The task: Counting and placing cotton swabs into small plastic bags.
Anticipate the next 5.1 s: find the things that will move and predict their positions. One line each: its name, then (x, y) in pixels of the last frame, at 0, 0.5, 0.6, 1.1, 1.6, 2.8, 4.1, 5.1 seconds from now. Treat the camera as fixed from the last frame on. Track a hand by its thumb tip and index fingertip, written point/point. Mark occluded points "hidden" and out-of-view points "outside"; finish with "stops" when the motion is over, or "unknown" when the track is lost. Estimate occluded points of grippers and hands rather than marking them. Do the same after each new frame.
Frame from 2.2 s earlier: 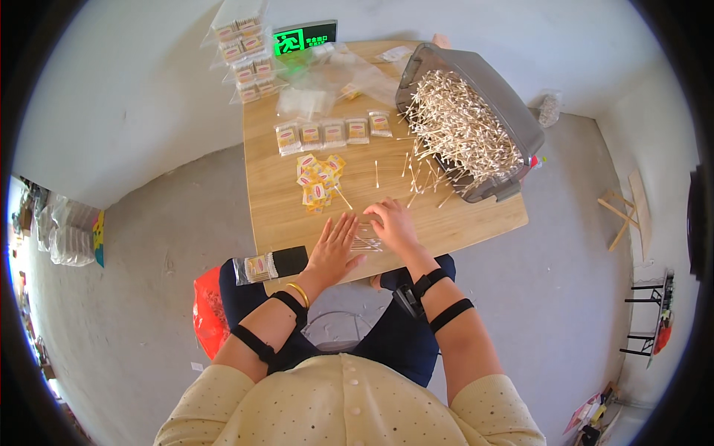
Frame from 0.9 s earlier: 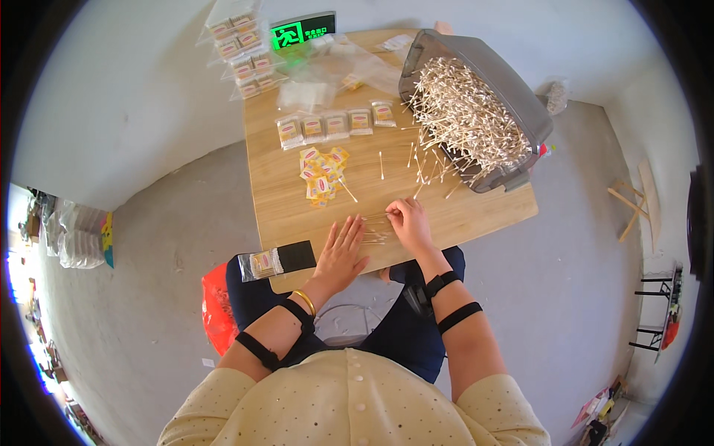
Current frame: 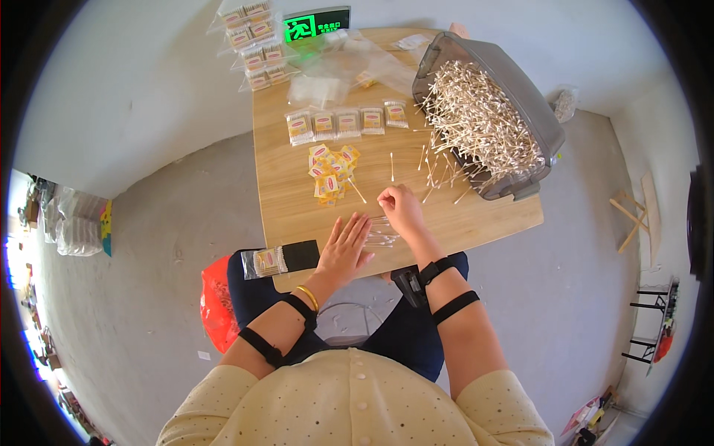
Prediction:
single cotton swab: (357, 192) (366, 202) (374, 212) hidden hidden hidden hidden hidden
right hand: (379, 200)/(381, 199) (374, 201)/(376, 201) (383, 207)/(383, 207) (392, 225)/(381, 220) (398, 229)/(385, 220) (393, 225)/(382, 219) (411, 229)/(401, 219) (404, 258)/(408, 240)

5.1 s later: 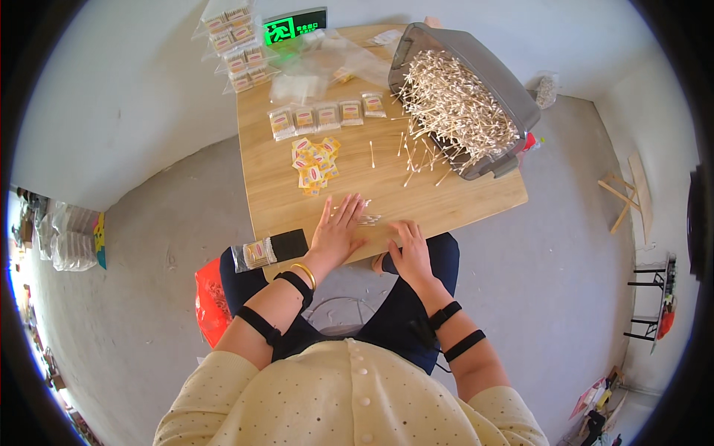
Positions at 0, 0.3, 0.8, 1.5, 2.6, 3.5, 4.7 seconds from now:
bunch of cotton swabs: (361, 214) (361, 216) (362, 216) (347, 219) (352, 215) stops
left hand: (367, 241)/(361, 203) (362, 243)/(353, 204) (356, 242)/(352, 206) (344, 243)/(326, 208) (333, 235)/(331, 205) stops
right hand: (390, 243)/(393, 224) (374, 243)/(387, 213) (355, 236)/(378, 203) (352, 231)/(366, 195) (372, 239)/(374, 216) (360, 239)/(357, 224) (360, 222)/(357, 211)

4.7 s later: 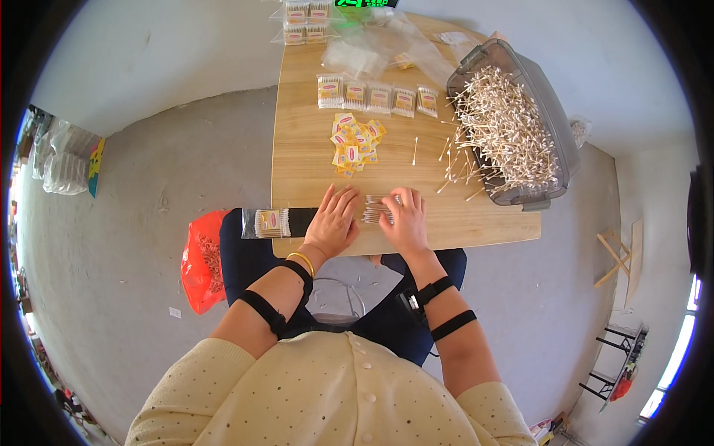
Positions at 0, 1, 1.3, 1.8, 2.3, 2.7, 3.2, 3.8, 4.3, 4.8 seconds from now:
left hand: (353, 223)/(358, 196) (355, 222)/(358, 196) (370, 235)/(358, 194) (376, 234)/(361, 193) (346, 241)/(351, 215) (346, 245)/(355, 222) (347, 244)/(356, 219) (351, 240)/(356, 214) (354, 235)/(357, 209) (357, 232)/(359, 202)
right hand: (383, 215)/(384, 203) (392, 214)/(389, 196) (378, 233)/(396, 196) (362, 232)/(383, 198) (363, 227)/(383, 195) unknown

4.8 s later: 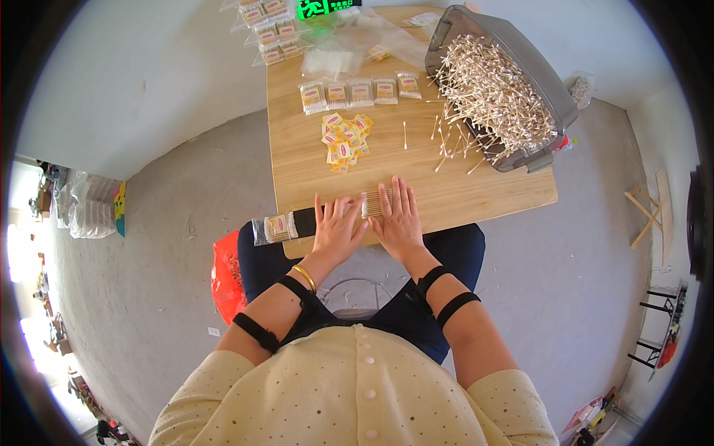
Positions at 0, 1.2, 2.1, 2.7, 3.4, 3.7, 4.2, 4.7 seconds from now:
bunch of cotton swabs: (373, 204) (314, 220) (307, 222) (289, 227) hidden hidden hidden hidden
single cotton swab: (405, 135) (405, 135) (405, 135) (405, 135) (405, 135) (405, 135) (405, 135) (388, 155)
left hand: (363, 225)/(360, 195) (268, 209)/(280, 222) (262, 208)/(264, 225) (265, 209)/(272, 223) (280, 221)/(284, 220) (260, 223)/(256, 220) (257, 226)/(251, 219) (330, 221)/(325, 207)
right hand: (371, 218)/(383, 184) (317, 232)/(317, 200) (310, 242)/(321, 200) (295, 247)/(302, 206) (313, 231)/(306, 210) (358, 193)/(361, 189) (406, 143)/(436, 135) (402, 168)/(404, 166)

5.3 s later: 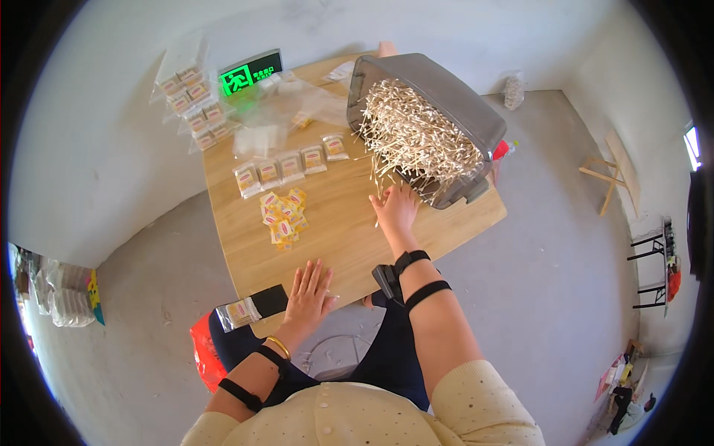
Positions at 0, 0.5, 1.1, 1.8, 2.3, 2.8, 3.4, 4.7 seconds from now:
single cotton swab: (329, 257) (329, 285) (329, 285) hidden hidden hidden hidden hidden
left hand: (332, 298)/(329, 269) (328, 286)/(317, 257) (327, 286)/(319, 257) (330, 280)/(323, 252) stops
right hand: (379, 198)/(389, 196) (337, 245)/(339, 244) (381, 222)/(385, 219) (384, 214)/(388, 204) (367, 242)/(371, 226) (352, 242)/(354, 237) (370, 206)/(369, 203) (338, 233)/(338, 233)

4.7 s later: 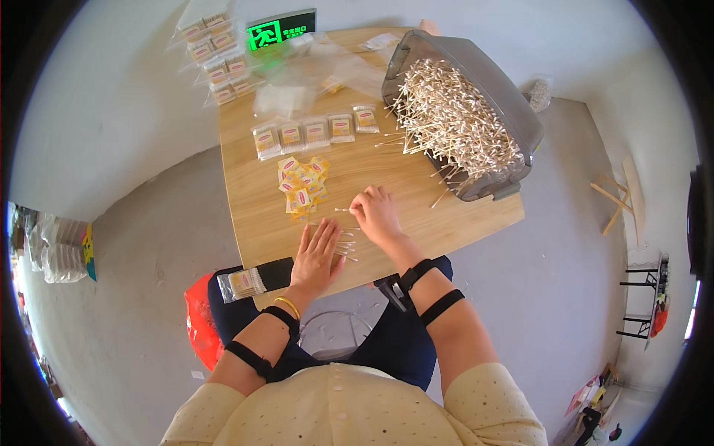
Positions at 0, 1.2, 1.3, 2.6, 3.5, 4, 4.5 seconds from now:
right hand: (355, 209)/(356, 208) (386, 230)/(378, 221) (383, 233)/(376, 223) (370, 246)/(370, 227) (367, 243)/(367, 224) (363, 241)/(363, 223) (352, 227)/(353, 209)

